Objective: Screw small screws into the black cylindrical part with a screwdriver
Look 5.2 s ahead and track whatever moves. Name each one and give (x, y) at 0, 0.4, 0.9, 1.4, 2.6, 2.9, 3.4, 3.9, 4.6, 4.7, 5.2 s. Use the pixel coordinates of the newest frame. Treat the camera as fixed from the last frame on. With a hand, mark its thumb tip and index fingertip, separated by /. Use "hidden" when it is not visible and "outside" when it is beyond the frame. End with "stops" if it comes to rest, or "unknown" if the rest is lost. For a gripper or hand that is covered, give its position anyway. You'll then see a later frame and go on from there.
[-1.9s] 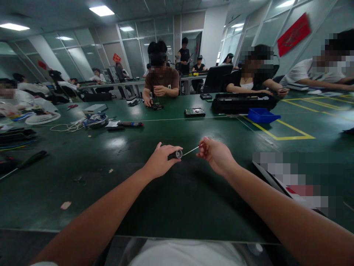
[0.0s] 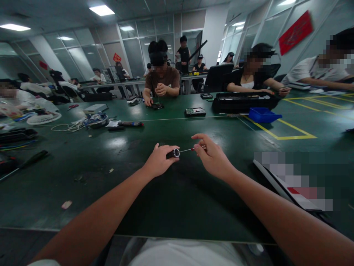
right hand: (195, 145)/(191, 139) (198, 142)/(196, 140) (202, 136)/(199, 141) (199, 137)/(197, 141) (198, 143)/(194, 143) (198, 143)/(195, 142) (203, 133)/(202, 140) (199, 138)/(196, 141) (194, 142)/(195, 146) (195, 143)/(195, 144) (197, 143)/(192, 141)

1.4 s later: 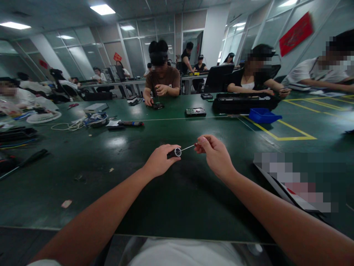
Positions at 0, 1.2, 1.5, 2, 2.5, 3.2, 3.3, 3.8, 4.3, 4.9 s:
right hand: (200, 137)/(197, 141) (199, 143)/(195, 143) (199, 143)/(196, 142) (204, 134)/(202, 140) (199, 138)/(197, 141) (195, 142)/(195, 146) (196, 143)/(195, 144) (198, 143)/(193, 141) (197, 145)/(192, 142) (201, 137)/(198, 141)

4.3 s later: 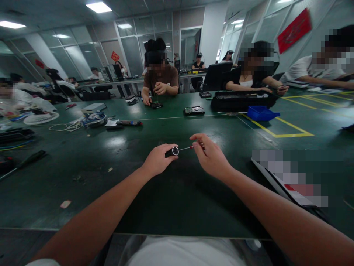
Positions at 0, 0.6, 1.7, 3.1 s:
black cylindrical part with silver ring: (173, 151) (173, 152) (174, 153) (159, 139)
left hand: (177, 157)/(179, 148) (176, 157)/(179, 147) (176, 158)/(179, 149) (165, 139)/(164, 137)
right hand: (194, 143)/(189, 140) (198, 136)/(196, 139) (196, 140)/(195, 142) (197, 139)/(195, 141)

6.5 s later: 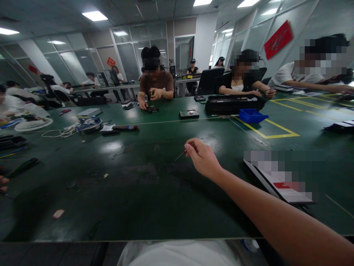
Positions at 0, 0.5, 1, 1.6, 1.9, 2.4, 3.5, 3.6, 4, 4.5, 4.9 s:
black cylindrical part with silver ring: hidden hidden (35, 163) (164, 148) (172, 159) (168, 155) stops

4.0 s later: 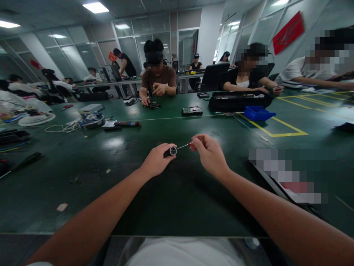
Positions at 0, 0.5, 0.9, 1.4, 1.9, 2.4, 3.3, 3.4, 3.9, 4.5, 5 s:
right hand: (193, 139)/(192, 141) (196, 136)/(194, 140) (194, 137)/(192, 140) (194, 137)/(192, 140) (187, 142)/(195, 151) (190, 142)/(188, 149) (192, 143)/(188, 143) (192, 143)/(190, 141) (198, 134)/(196, 140) (189, 140)/(193, 150) (191, 141)/(188, 150)

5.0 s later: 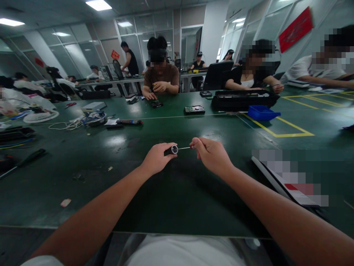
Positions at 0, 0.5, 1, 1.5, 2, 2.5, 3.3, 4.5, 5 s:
right hand: (194, 139)/(191, 149) (194, 142)/(189, 138) (200, 134)/(197, 140) (192, 139)/(195, 145) (193, 141)/(190, 146) (194, 142)/(188, 140) (200, 133)/(199, 140) (193, 141)/(190, 146) (195, 140)/(190, 141)

